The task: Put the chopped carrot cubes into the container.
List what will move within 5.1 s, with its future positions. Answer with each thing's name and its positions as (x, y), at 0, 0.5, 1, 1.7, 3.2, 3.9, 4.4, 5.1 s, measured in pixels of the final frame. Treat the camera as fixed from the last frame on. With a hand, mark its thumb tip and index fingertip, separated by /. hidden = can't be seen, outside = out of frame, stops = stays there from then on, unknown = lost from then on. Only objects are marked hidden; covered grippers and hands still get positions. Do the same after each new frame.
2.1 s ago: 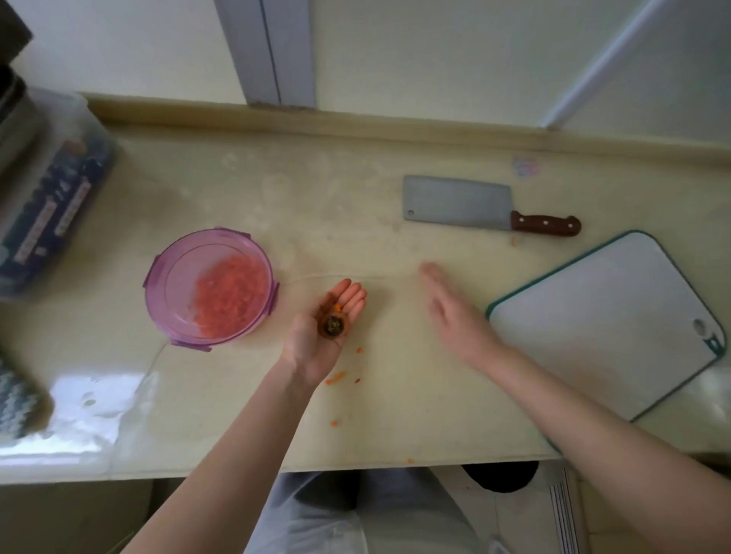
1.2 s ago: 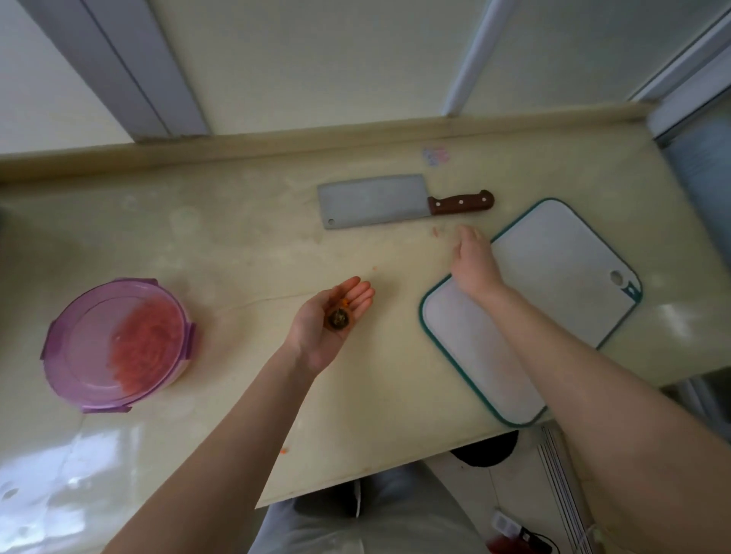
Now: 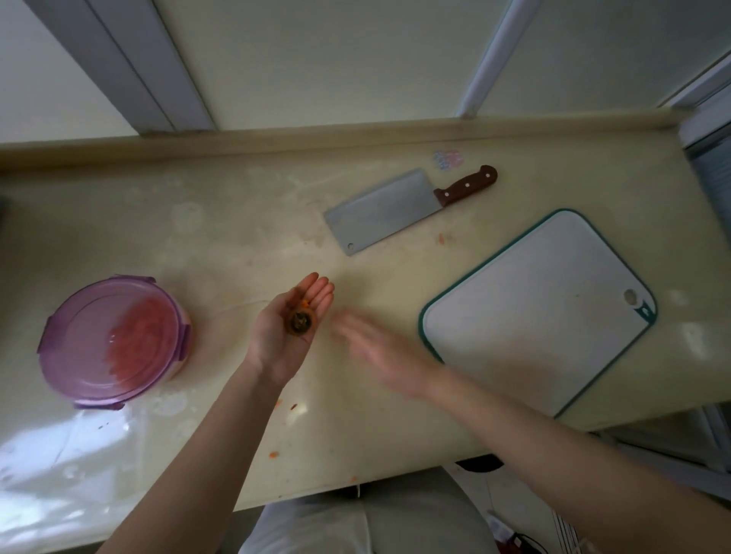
carrot top scrap: (300, 321) (252, 371) (204, 436) (190, 493) (286, 531) (297, 530) (302, 530) (294, 533)
small carrot bits: (287, 406) (287, 406) (289, 399) hidden (294, 438) (289, 455) (301, 467) hidden
left hand: (302, 292)/(324, 277) (251, 340)/(270, 325) (204, 402)/(226, 385) (191, 460)/(209, 441) (285, 497)/(319, 496) (303, 496)/(336, 499) (310, 493)/(343, 497) (302, 482)/(320, 494)
right hand: (352, 340)/(337, 309) (303, 350)/(305, 312) (269, 366)/(253, 334) (270, 431)/(248, 397) (265, 414)/(249, 376) (292, 475)/(270, 435) (351, 448)/(347, 408) (282, 535)/(267, 501)

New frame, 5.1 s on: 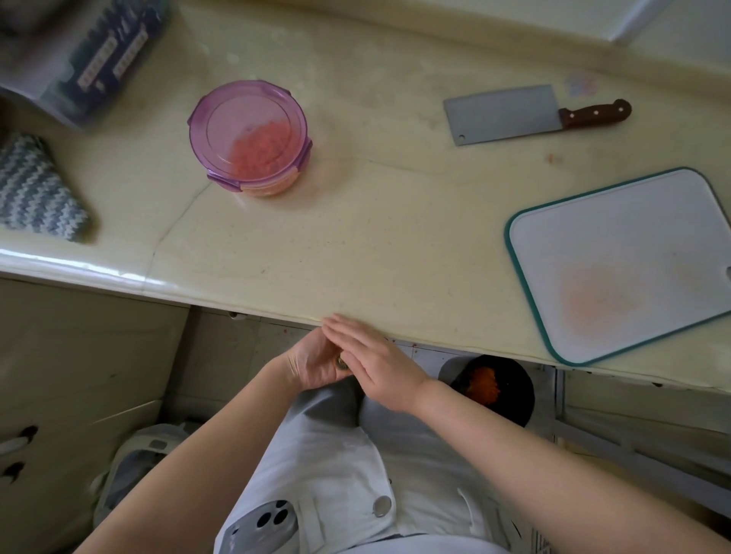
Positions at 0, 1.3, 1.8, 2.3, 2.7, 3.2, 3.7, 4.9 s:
carrot top scrap: (343, 362) (344, 358) (343, 358) (350, 358) (377, 362) (466, 376) (575, 395) hidden
small carrot bits: hidden (360, 352) (352, 344) (363, 347) (391, 349) (478, 366) (582, 390) hidden
left hand: (359, 327)/(374, 338) (356, 339)/(381, 343) (356, 341)/(382, 347) (361, 342)/(381, 346) (390, 345)/(416, 353) (480, 363)/(507, 371) (581, 382)/(606, 397) (663, 396)/(686, 400)
right hand: (340, 348)/(328, 326) (364, 346)/(351, 321) (379, 348)/(364, 332) (363, 353)/(359, 313) (448, 346)/(446, 310) (643, 363)/(639, 338) (689, 381)/(698, 347) (709, 387)/(709, 356)

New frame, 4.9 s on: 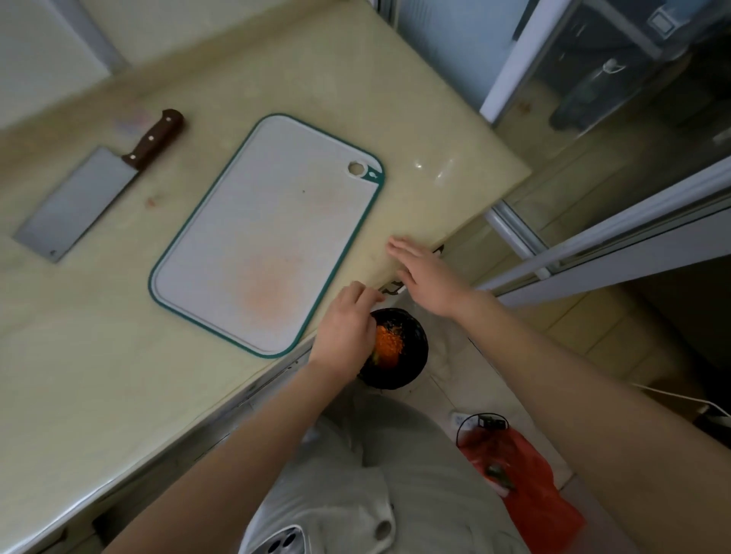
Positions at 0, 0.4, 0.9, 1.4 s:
white cutting board with green rim: (268, 233) (267, 233) (258, 233) (229, 225)
left hand: (361, 314)/(379, 300) (308, 319)/(306, 298) (285, 311)/(293, 289) (204, 324)/(227, 286)
right hand: (400, 267)/(388, 242) (375, 278)/(370, 248) (344, 291)/(341, 259) (330, 301)/(323, 268)

